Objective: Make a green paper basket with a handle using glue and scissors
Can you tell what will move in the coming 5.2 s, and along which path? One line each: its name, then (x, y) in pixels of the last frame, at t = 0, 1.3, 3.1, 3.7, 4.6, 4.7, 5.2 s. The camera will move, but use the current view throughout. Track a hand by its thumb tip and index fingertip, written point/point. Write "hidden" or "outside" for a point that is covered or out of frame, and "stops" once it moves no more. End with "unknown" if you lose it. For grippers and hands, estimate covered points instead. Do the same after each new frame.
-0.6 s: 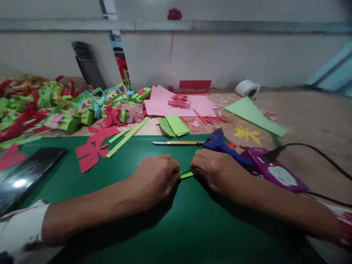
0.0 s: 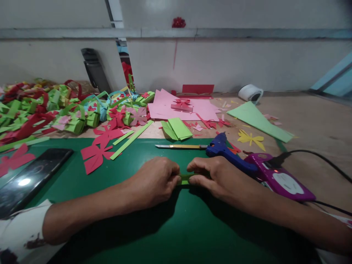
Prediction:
folded green paper strip: (185, 180) (183, 178) (160, 180) (167, 181) stops
left hand: (177, 179)/(170, 188) (172, 179)/(161, 187) (131, 177)/(139, 179) (162, 212)/(162, 190) (140, 217)/(135, 186) (137, 216)/(132, 184) (137, 194)/(137, 187)
right hand: (191, 177)/(192, 181) (206, 168)/(218, 178) (194, 174)/(182, 181) (184, 188)/(175, 184) (229, 191)/(205, 184) (227, 191)/(203, 184) (217, 186)/(196, 184)

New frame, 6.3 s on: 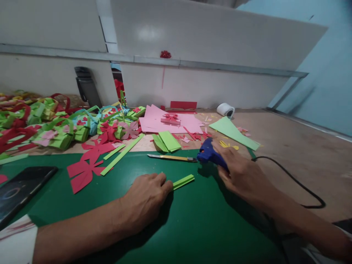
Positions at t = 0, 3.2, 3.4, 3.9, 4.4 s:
folded green paper strip: (177, 184) (167, 181) (166, 181) (166, 180) (170, 180)
blue hot glue gun: (212, 155) (208, 185) (206, 187) (200, 190) (219, 173)
left hand: (162, 190)/(165, 196) (158, 181)/(159, 188) (156, 181)/(157, 190) (155, 184)/(155, 193) (160, 186)/(157, 194)
right hand: (221, 163)/(211, 142) (216, 208)/(209, 185) (214, 213)/(204, 185) (209, 214)/(200, 188) (221, 187)/(215, 171)

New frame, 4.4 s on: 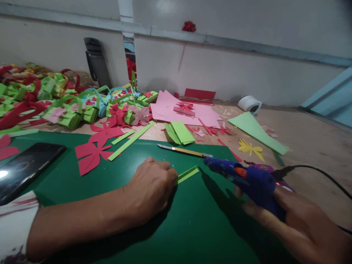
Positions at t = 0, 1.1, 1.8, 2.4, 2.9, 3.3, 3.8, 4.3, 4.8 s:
folded green paper strip: (182, 177) (191, 177) (185, 181) (182, 182) (179, 183) (179, 183) (179, 183) (174, 185) (177, 184)
blue hot glue gun: (250, 180) (233, 170) stops
left hand: (171, 182)/(167, 189) (177, 195)/(179, 190) (180, 197)/(176, 193) (176, 198)/(173, 196) (174, 202)/(170, 201) (175, 200)/(171, 200) (175, 201)/(171, 199) (176, 202)/(172, 201) (175, 203)/(174, 199)
right hand: (247, 196)/(239, 174) (181, 208)/(183, 178) (190, 204)/(195, 175) (192, 199)/(195, 174) (247, 179)/(239, 181) (221, 176)/(233, 199) (213, 178)/(220, 191) (192, 218)/(183, 180) (198, 221)/(199, 179)

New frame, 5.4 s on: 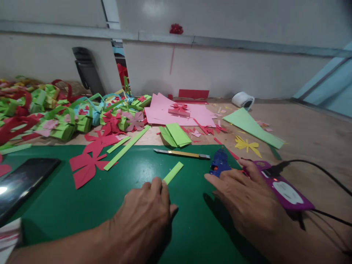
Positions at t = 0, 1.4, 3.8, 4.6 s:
folded green paper strip: (168, 178) (146, 198) (166, 187) (167, 185)
blue hot glue gun: (222, 164) (219, 158) (220, 184) (213, 194)
left hand: (169, 205)/(163, 197) (135, 219)/(124, 221) (154, 204)/(149, 210) (155, 203)/(152, 208)
right hand: (219, 191)/(203, 182) (204, 180)/(204, 177) (233, 212)/(225, 179) (227, 226)/(216, 185)

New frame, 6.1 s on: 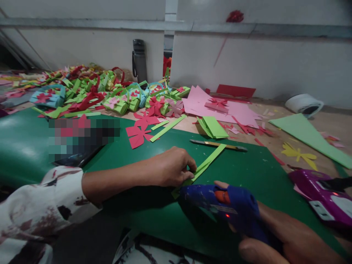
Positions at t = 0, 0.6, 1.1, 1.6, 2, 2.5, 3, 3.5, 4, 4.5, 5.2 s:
folded green paper strip: (201, 169) (204, 169) (210, 170) (206, 173) (208, 181) (201, 184) (204, 178) (202, 183) (201, 178) (209, 176) (200, 181)
blue hot glue gun: hidden hidden (270, 180) (267, 164) (277, 167) stops
left hand: (191, 176)/(194, 179) (193, 179)/(194, 181) (193, 187)/(193, 185) (194, 185)/(188, 190) (228, 212)/(222, 168) (209, 194)/(219, 172) (187, 216)/(213, 191) (168, 243)/(200, 218) outside/(204, 216) (215, 220)/(210, 170) (183, 235)/(194, 191)

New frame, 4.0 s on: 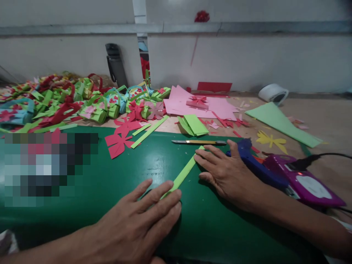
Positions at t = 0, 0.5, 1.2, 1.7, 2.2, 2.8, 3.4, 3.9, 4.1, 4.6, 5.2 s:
folded green paper strip: (180, 178) (188, 175) (180, 181) (174, 186) (173, 196) (185, 186) (181, 181) (196, 150) (206, 148) (207, 149) (208, 153)
left hand: outside/(181, 218) (191, 220)/(189, 168) (161, 242)/(174, 193) (139, 229)/(152, 209) (149, 221)/(152, 196) (174, 220)/(181, 187) (166, 189)/(174, 180) (193, 157)/(187, 158) (202, 155)/(199, 156) (204, 158)/(200, 165) (215, 158)/(212, 170)
right hand: (201, 169)/(194, 161) (194, 187)/(189, 166) (202, 181)/(202, 163) (203, 178)/(207, 165) (200, 176)/(212, 169) (211, 165)/(209, 163) (209, 173)/(205, 173) (227, 130)/(213, 145) (203, 146)/(201, 154) (211, 134)/(211, 151) (220, 130)/(226, 153)

